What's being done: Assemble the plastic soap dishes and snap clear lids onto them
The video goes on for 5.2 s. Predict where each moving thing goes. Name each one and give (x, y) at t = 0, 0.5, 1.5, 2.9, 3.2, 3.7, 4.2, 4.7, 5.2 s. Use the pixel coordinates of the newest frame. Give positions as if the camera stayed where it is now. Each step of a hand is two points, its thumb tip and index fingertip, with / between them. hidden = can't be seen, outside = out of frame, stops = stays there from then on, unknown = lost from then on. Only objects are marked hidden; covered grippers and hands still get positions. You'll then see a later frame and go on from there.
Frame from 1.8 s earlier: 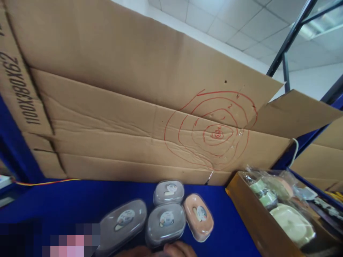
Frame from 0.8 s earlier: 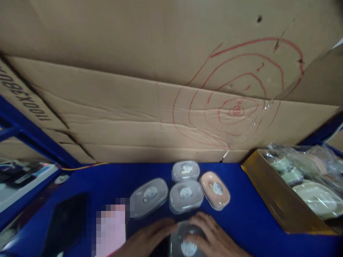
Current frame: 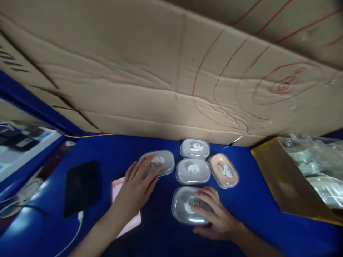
clear lid with sticker: (158, 161) (163, 168) (165, 154) stops
clear lid with sticker: (191, 206) (196, 211) (271, 186) stops
clear lid with sticker: (193, 170) (193, 170) (198, 169) (206, 172) stops
clear lid with sticker: (225, 170) (225, 170) (227, 169) (271, 175) stops
gray slotted soap tray: (158, 165) (162, 172) (158, 173) (168, 173) stops
gray slotted soap tray: (191, 208) (192, 210) (196, 210) (196, 210) (197, 208) (216, 217) (245, 205) (245, 164) (242, 153)
gray slotted soap tray: (193, 173) (193, 173) (193, 173) (193, 173) (193, 173) (193, 173) (205, 180) (207, 188) (208, 189)
peach slotted soap tray: (223, 171) (223, 171) (225, 170) (241, 171) (241, 165) stops
left hand: (154, 176)/(162, 166) (162, 181)/(162, 169) (189, 185)/(195, 167) (165, 186)/(172, 177) (167, 181)/(172, 174) (193, 198)/(199, 189) (204, 192)/(205, 188) (207, 201)/(205, 195) (209, 204)/(204, 200)
right hand: (194, 232)/(189, 208) (195, 232)/(191, 207) (221, 179)/(223, 163) (226, 189)/(222, 175) (200, 233)/(194, 217) (215, 251)/(205, 231) (235, 219)/(237, 207) (230, 170)/(227, 161) (200, 159)/(194, 145)

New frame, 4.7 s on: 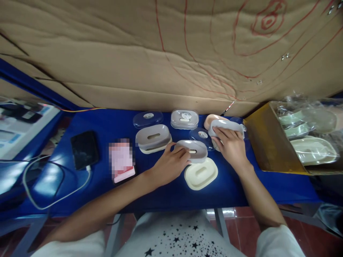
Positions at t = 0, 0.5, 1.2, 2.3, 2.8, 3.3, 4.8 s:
clear lid with sticker: (185, 118) (182, 117) (195, 114) (193, 122) stops
gray slotted soap tray: (153, 137) (153, 137) (153, 137) (155, 139) (149, 141) (147, 134) (149, 137)
gray slotted soap tray: (227, 128) (225, 118) (225, 118) (223, 118) (223, 118) (227, 123) (227, 123)
gray slotted soap tray: (191, 151) (192, 153) (191, 152) (191, 152) (191, 152) (190, 153) (167, 169)
gray slotted soap tray: (185, 121) (185, 121) (185, 123) (173, 121) stops
cream soap dish base: (201, 173) (201, 173) (201, 173) (201, 173) (201, 173) (201, 173) (195, 182)
cream soap dish base: hidden (188, 170) (177, 168) (177, 168) (177, 168) (177, 168) (145, 169)
left hand: (189, 161)/(189, 157) (191, 163)/(188, 161) (184, 134)/(188, 129) (157, 139)/(161, 132) (142, 152)/(147, 146) (140, 148)/(144, 141) (154, 184)/(152, 177)
right hand: (214, 136)/(213, 128) (187, 127)/(180, 115) (197, 117)/(195, 110) (234, 127)/(227, 120) (225, 124)/(225, 123) (201, 158)/(196, 146) (194, 193)/(189, 180)

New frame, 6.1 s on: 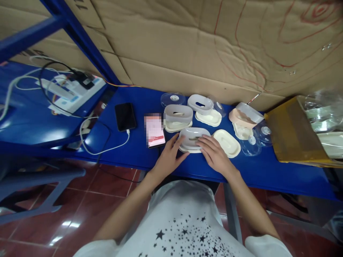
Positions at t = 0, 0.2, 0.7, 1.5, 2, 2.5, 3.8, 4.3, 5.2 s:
clear lid with sticker: (250, 143) (250, 143) (246, 151) (198, 151) (196, 150) (195, 149) (199, 134) (201, 137) (200, 134)
gray slotted soap tray: (178, 114) (178, 114) (178, 114) (178, 114) (178, 114) (178, 114) (178, 114) (178, 115) (192, 117)
gray slotted soap tray: (195, 138) (195, 144) (196, 149) (198, 153) (196, 153) (195, 151) (199, 137) stops
cream soap dish base: (192, 150) (193, 154) (196, 158) hidden hidden hidden hidden hidden hidden
left hand: (187, 152)/(185, 136) (189, 156)/(187, 139) (189, 161)/(193, 147) (189, 162)/(187, 137) (177, 151)/(173, 133) (158, 141)/(154, 127) (190, 141)/(195, 129) (186, 131)/(191, 123) (188, 130)/(190, 125)
right hand: (202, 152)/(194, 144) (202, 158)/(195, 150) (235, 152)/(232, 142) (203, 164)/(197, 150) (200, 162)/(196, 150) (199, 162)/(195, 149) (216, 138)/(217, 120) (218, 137)/(217, 126) (206, 146)/(201, 138)

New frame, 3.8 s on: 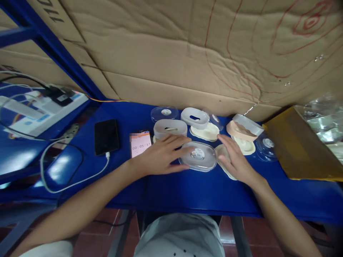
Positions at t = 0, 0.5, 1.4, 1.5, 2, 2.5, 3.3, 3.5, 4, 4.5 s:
clear lid with sticker: (197, 154) (199, 157) (198, 153) (199, 142) stops
gray slotted soap tray: (170, 129) (171, 131) (187, 133) (196, 163) (196, 176) (202, 175) (207, 173) (206, 173) (201, 176) (202, 175)
gray slotted soap tray: (197, 157) (199, 160) (198, 156) (199, 144) (200, 146) stops
peach slotted soap tray: (241, 131) (241, 131) (241, 131) (241, 131) (241, 131) (241, 131) (241, 131) (241, 131) (237, 131) (232, 153)
cream soap dish base: (227, 161) (229, 162) (237, 160) (237, 160) (227, 172) (208, 190) (209, 187) (209, 186) hidden hidden
left hand: (187, 163)/(191, 148) (181, 150)/(187, 140) (183, 151)/(185, 144) (191, 173)/(192, 167) (199, 193)/(198, 188) (202, 191)/(205, 185) (195, 186)/(197, 182) (193, 187)/(196, 182) (192, 194)/(189, 184) (193, 196)/(200, 178)
right hand: (217, 157)/(217, 136) (219, 155)/(216, 142) (206, 168)/(200, 158) (209, 162)/(203, 149) (229, 194)/(223, 178) (217, 195)/(214, 178) (221, 189)/(217, 178) (222, 191)/(218, 178) (240, 140)/(240, 132) (233, 167)/(229, 155)

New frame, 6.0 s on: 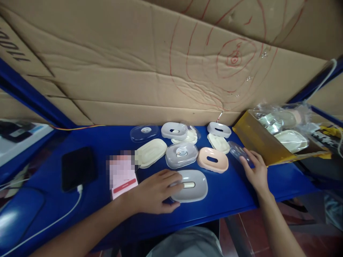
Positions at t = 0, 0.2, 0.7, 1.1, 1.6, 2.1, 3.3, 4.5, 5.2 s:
clear lid with sticker: (240, 153) (239, 149) (234, 142) (212, 159) (188, 185) (200, 191) (249, 161) stops
gray slotted soap tray: (188, 185) (188, 183) (188, 182) (188, 182) (188, 188) (199, 193) (248, 163) stops
peach slotted soap tray: (213, 160) (213, 160) (213, 160) (213, 160) (213, 160) (213, 160) (211, 157) (199, 179) (185, 182)
cream soap dish base: (151, 153) (151, 153) (151, 153) (151, 153) (151, 153) (151, 153) (152, 150) (177, 186) (187, 198)
left hand: (179, 200)/(186, 188) (179, 199)/(183, 190) (181, 200)/(182, 190) (179, 201)/(189, 175) (179, 204)/(190, 171) (182, 202)/(190, 175) (165, 163)/(162, 161) (175, 205)/(184, 169) (173, 200)/(185, 176)
right hand: (242, 157)/(244, 149) (241, 154)/(243, 147) (235, 146)/(236, 137) (220, 173)/(221, 157) (201, 204)/(194, 186) (209, 210)/(206, 190) (210, 167)/(208, 161) (203, 195)/(195, 187) (217, 151)/(219, 135)

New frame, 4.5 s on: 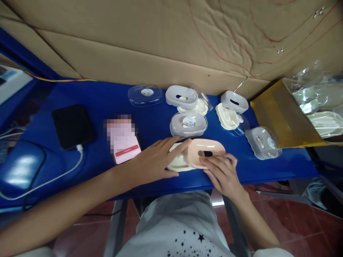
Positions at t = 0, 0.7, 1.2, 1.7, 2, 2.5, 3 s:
clear lid with sticker: (241, 123) (241, 119) (205, 149) (193, 151) (191, 153) (224, 154) (250, 143)
peach slotted soap tray: (206, 153) (190, 155) (196, 154) (193, 154) (191, 156) (222, 156) (250, 146)
cream soap dish base: (181, 157) (190, 169) (197, 169) hidden hidden hidden hidden
left hand: (178, 173)/(191, 142) (176, 169)/(190, 149) (183, 172)/(192, 141) (185, 172)/(188, 131) (186, 172)/(190, 131) (180, 152)/(190, 141) (174, 140)/(178, 132)
right hand: (207, 168)/(201, 161) (228, 126)/(234, 109) (208, 169)/(204, 136) (195, 170)/(189, 147) (192, 171)/(186, 149) (224, 166)/(226, 153) (214, 130)/(216, 113)

